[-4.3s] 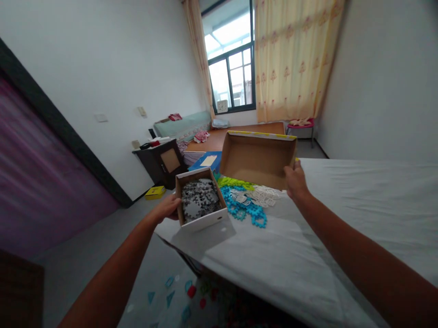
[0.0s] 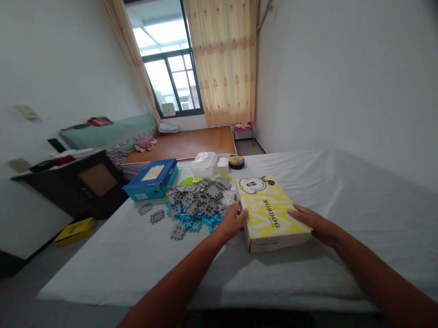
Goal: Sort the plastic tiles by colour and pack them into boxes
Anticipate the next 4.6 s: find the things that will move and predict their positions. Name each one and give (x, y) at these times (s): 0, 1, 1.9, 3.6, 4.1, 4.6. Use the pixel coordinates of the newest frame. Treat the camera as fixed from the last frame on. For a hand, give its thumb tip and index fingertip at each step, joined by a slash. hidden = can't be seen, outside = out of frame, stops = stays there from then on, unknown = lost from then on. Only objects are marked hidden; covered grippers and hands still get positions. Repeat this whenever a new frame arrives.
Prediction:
white cardboard shoebox: (274, 235) (261, 168) (259, 164) stops
yellow patterned shoebox lid: (270, 208) (256, 156) (261, 153) stops
turquoise shoebox: (151, 191) (151, 191) (134, 189) (160, 146) (190, 158) (225, 171)
blue shoebox lid with label: (152, 175) (152, 175) (154, 176) (238, 161) (244, 162) (292, 128)
left hand: (248, 211)/(247, 200) (159, 193)/(163, 188) (125, 187)/(134, 188) (146, 176)/(135, 167) unknown
right hand: (288, 210)/(278, 204) (272, 152)/(271, 150) (165, 191)/(159, 177) (248, 172)/(249, 167) (254, 172)/(255, 169) (298, 159)/(299, 151)

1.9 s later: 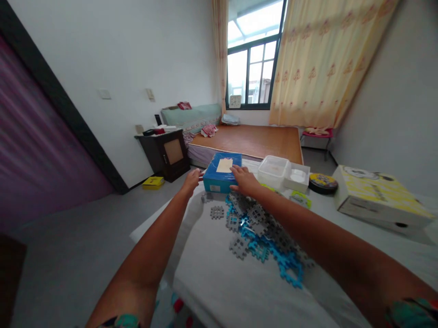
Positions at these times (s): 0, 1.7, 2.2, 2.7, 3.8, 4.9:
turquoise shoebox: (221, 184) (252, 141) (289, 166) (346, 207) (436, 320) outside
blue shoebox lid with label: (224, 167) (357, 191) (370, 196) outside outside outside
left hand: (199, 169)/(204, 172) (221, 166)/(213, 153) unknown
right hand: (232, 186)/(229, 170) (385, 219)/(377, 207) (400, 225)/(388, 214) outside outside outside

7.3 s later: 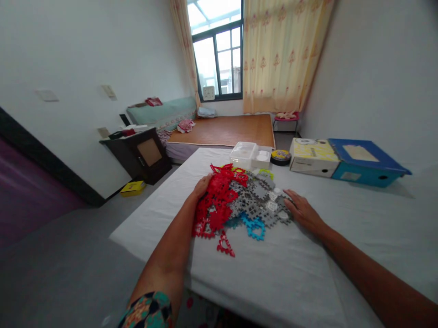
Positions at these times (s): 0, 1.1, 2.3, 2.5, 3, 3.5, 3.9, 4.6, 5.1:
heap of grey plastic tiles: (261, 199) (301, 234) (263, 200) (263, 200) (263, 200) (263, 200) (301, 225) (306, 213) (289, 198)
heap of red plastic tiles: (216, 200) (295, 205) (289, 191) (292, 193) (313, 207) (313, 207) (304, 208) (301, 193) (282, 203)
bunch of lime green tiles: (240, 170) (240, 170) (239, 174) (253, 178) (273, 173) (294, 173) stops
right hand: (286, 201)/(282, 192) (323, 188)/(311, 184) (296, 211)/(288, 205) (304, 205)/(295, 197) (320, 196)/(312, 189) (326, 191)/(317, 185) (322, 275)/(306, 220) (313, 187)/(311, 168) (318, 185)/(313, 180)

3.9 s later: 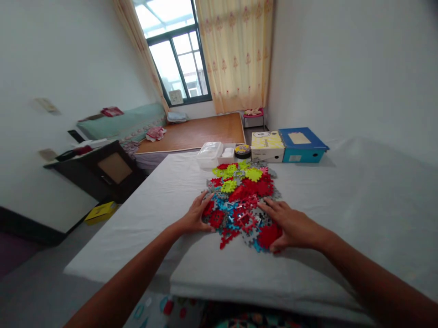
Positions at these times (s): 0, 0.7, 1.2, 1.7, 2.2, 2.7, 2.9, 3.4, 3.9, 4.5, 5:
heap of grey plastic tiles: (250, 208) (258, 197) (248, 187) (256, 202) stops
heap of red plastic tiles: (250, 193) (254, 181) (244, 193) (254, 188) (249, 191) (245, 186) stops
grey square frame tile: hidden hidden hidden hidden hidden hidden hidden (258, 191) (308, 171) stops
left hand: (214, 232)/(212, 195) (246, 175)/(244, 163) (222, 177)/(223, 171) (222, 179)/(227, 184) (223, 179)/(229, 178) (229, 187)/(233, 180) stops
right hand: (272, 244)/(259, 203) (262, 174)/(260, 158) (269, 172)/(266, 168) (274, 174)/(270, 174) (269, 182)/(266, 178) (266, 182)/(261, 178) (257, 195)/(254, 188) (259, 184)/(259, 181) (310, 170)/(310, 167) (274, 181)/(271, 172) (291, 170)/(289, 168)

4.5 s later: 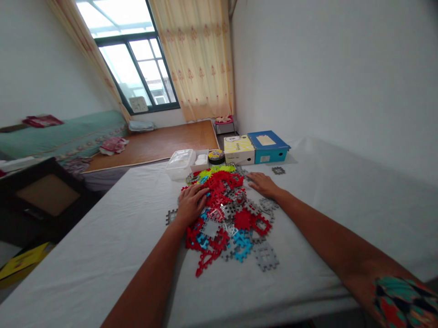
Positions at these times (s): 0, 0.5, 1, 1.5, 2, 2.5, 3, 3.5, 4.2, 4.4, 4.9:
grey solid square tile: (249, 177) (257, 171) (279, 168) (274, 171) stops
grey square frame tile: hidden hidden hidden hidden hidden (242, 194) (253, 176) (266, 173) (282, 170) stops
grey square lattice tile: hidden hidden hidden hidden hidden hidden hidden hidden (180, 191) (189, 186) (214, 199)
left hand: (205, 197)/(210, 190) (205, 197)/(209, 190) (205, 197)/(209, 190) (205, 197)/(209, 190) (206, 197)/(209, 190) (196, 191)/(201, 184) (193, 194)/(194, 190) (183, 193)/(186, 188) (184, 195)/(181, 180) (195, 187)/(194, 181) (221, 203)/(223, 194)
right hand: (249, 184)/(246, 176) (263, 171)/(261, 169) (288, 166)/(287, 166) (278, 172)/(279, 168) (275, 171)/(275, 167) (242, 199)/(240, 193) (250, 178)/(249, 175) unknown

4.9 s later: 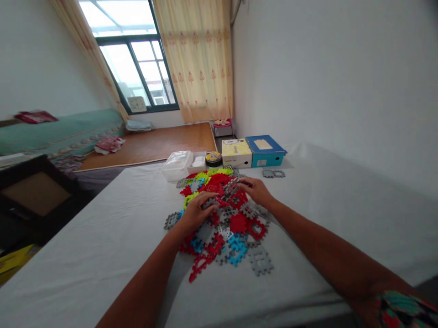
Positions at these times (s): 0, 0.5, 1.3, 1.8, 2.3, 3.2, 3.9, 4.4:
grey square lattice tile: (209, 202) (205, 199) (248, 174) (262, 174) (276, 173) stops
grey square tile: (172, 220) (172, 220) (172, 220) (172, 220) (162, 210) (267, 172) stops
left hand: (217, 206)/(219, 197) (211, 201)/(213, 191) (210, 197)/(211, 187) (177, 191)/(179, 187) (173, 215)/(171, 206) (214, 203)/(218, 191) (221, 231)/(228, 226) (201, 200)/(206, 198)

